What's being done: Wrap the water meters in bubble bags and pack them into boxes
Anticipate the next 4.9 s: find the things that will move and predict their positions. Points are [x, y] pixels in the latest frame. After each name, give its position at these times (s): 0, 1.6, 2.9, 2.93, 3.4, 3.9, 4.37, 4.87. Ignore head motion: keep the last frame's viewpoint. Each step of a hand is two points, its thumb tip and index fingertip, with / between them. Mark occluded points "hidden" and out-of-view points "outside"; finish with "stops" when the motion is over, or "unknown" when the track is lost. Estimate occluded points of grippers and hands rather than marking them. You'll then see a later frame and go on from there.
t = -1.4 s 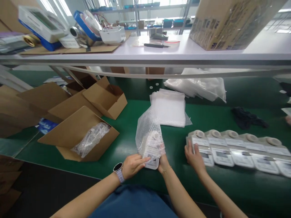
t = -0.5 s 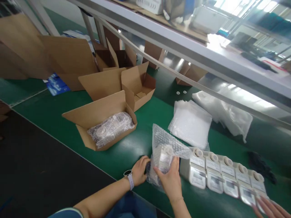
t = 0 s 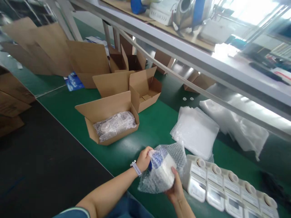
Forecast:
white water meter with blue base: [162, 168] hidden [123, 135] [124, 136] [131, 139] [127, 139] [124, 138] [82, 111]
clear bubble bag: [163, 168] hidden [124, 135] [126, 136] [132, 139] [128, 139] [125, 139] [83, 112]
small brown cardboard box: [145, 90] [146, 90] [132, 131] [132, 131] [136, 136] [136, 136] [130, 139] [73, 102]
left hand: [151, 153]/[154, 155] [135, 98]/[130, 92] [105, 132]/[107, 122] [106, 133]/[108, 121] [107, 137]/[109, 123] [108, 139]/[112, 124] [105, 147]/[104, 130] [78, 118]/[83, 117]

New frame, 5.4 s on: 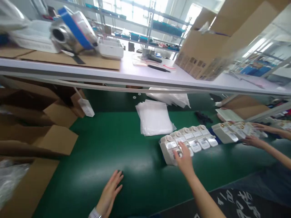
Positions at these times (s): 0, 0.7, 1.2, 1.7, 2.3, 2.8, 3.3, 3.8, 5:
white water meter with blue base: [170, 150] [173, 151] [155, 159] [146, 161] [129, 175] [126, 173] [131, 175] [133, 180] [137, 173]
white water meter with blue base: [182, 145] [182, 147] [162, 159] [150, 164] [146, 167] [147, 165] [147, 166] [147, 164] [147, 164]
white water meter with blue base: [192, 140] [192, 140] [175, 152] [163, 158] [163, 159] [163, 159] [163, 159] [162, 161] [172, 165]
white water meter with blue base: [201, 137] [202, 137] [187, 148] [173, 159] [176, 156] stops
white water meter with blue base: [208, 136] [211, 134] [198, 145] [185, 158] [187, 152] [189, 156] [189, 156] [189, 156] [192, 157]
left hand: [116, 175]/[118, 170] [173, 139]/[166, 139] [143, 154]/[144, 154] unknown
right hand: [175, 148]/[178, 141] [206, 124]/[202, 131] [196, 133]/[189, 135] [189, 141]/[183, 142] [189, 158]/[190, 147] [156, 190]/[148, 171] [154, 187]/[148, 171] [169, 182]/[160, 166] [201, 173]/[192, 157]

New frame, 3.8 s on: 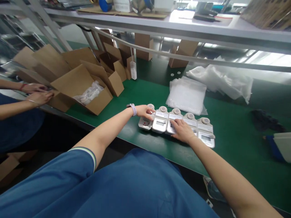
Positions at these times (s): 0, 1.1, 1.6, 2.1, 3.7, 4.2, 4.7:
white water meter with blue base: [147, 118] [151, 116] [151, 116] [151, 116] [153, 125] [156, 127] [157, 127]
white water meter with blue base: [161, 120] [161, 120] [161, 120] [161, 120] [171, 125] stops
white water meter with blue base: [174, 121] [182, 124] [185, 125] [186, 123] [187, 126] stops
white water meter with blue base: [191, 124] [191, 124] [193, 128] [192, 127] [202, 131] stops
white water meter with blue base: [206, 132] [207, 133] [214, 135] [212, 134] [221, 138] [218, 137] [218, 137]
clear bubble bag: hidden hidden hidden hidden hidden [188, 93] [171, 87]
left hand: [152, 121]/[156, 113] [195, 132]/[194, 127] [196, 132]/[197, 126] [189, 142]/[195, 130] [160, 110]/[158, 113] [183, 109]/[195, 101] [161, 96]/[168, 95]
right hand: [173, 135]/[171, 121] [213, 150]/[209, 133] [222, 145]/[215, 138] [216, 148]/[210, 136] [225, 135]/[217, 136] unknown

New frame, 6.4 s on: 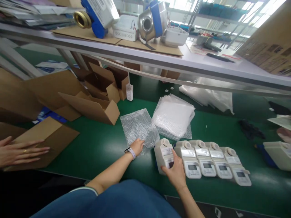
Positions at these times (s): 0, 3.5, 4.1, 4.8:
white water meter with blue base: [165, 156] [141, 122] [116, 150] [122, 153]
clear bubble bag: [139, 129] [140, 131] [115, 163] [120, 154]
small brown cardboard box: [93, 108] [130, 153] [116, 156] [127, 142]
left hand: [143, 145]/[145, 142] [122, 133]/[123, 132] [100, 167]/[102, 167] [99, 169]/[100, 172]
right hand: [164, 165]/[173, 150] [147, 131]/[145, 114] [130, 155]/[119, 131] [134, 147]/[124, 142]

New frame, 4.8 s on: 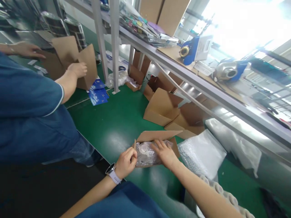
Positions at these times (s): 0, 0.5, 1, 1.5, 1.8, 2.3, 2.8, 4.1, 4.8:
white water meter with blue base: [148, 153] [136, 150] [102, 159] [97, 124] [95, 118] stops
white water meter with blue base: [205, 191] [205, 191] [205, 191] [205, 191] [205, 190] [187, 190] [191, 189] outside outside
clear bubble bag: [149, 153] [136, 150] [102, 159] [96, 124] [95, 117] stops
small brown cardboard box: [157, 147] [139, 145] [101, 152] [94, 116] [110, 121] stops
small brown cardboard box: hidden [121, 106] [121, 106] [145, 122] [160, 148] [173, 143] [157, 126] stops
clear bubble bag: hidden hidden hidden [196, 153] [196, 153] [196, 153] [196, 153] [175, 159] [179, 171]
left hand: [134, 157]/[135, 160] [134, 173]/[141, 173] [121, 171]/[132, 165] [123, 128]/[123, 123] [143, 150]/[144, 138] [174, 145]/[166, 144] [205, 160]/[206, 159] [178, 186]/[178, 186] [200, 200]/[197, 200]
right hand: [160, 154]/[152, 145] [144, 140]/[145, 138] [129, 135]/[126, 122] [165, 136]/[164, 130] [198, 189]/[221, 194] [188, 206]/[195, 191] [194, 203]/[200, 186] outside outside

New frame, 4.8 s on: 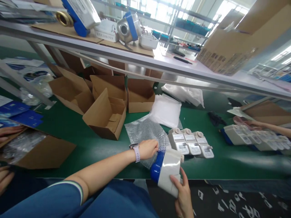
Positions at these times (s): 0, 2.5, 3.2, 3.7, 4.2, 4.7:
white water meter with blue base: [167, 171] [133, 148] [110, 147] [85, 146] [96, 144] [73, 148]
small brown cardboard box: [107, 115] [107, 115] [100, 123] [93, 132] [97, 138] [69, 147]
clear bubble bag: [146, 138] [134, 161] [121, 148] [109, 137] [106, 141] [79, 148]
left hand: [159, 148]/[157, 149] [132, 157]/[123, 145] [96, 134]/[90, 134] [65, 162]/[65, 164] [62, 166]/[62, 169] [100, 162]/[101, 150]
right hand: [172, 172]/[180, 166] [137, 145]/[135, 145] unknown

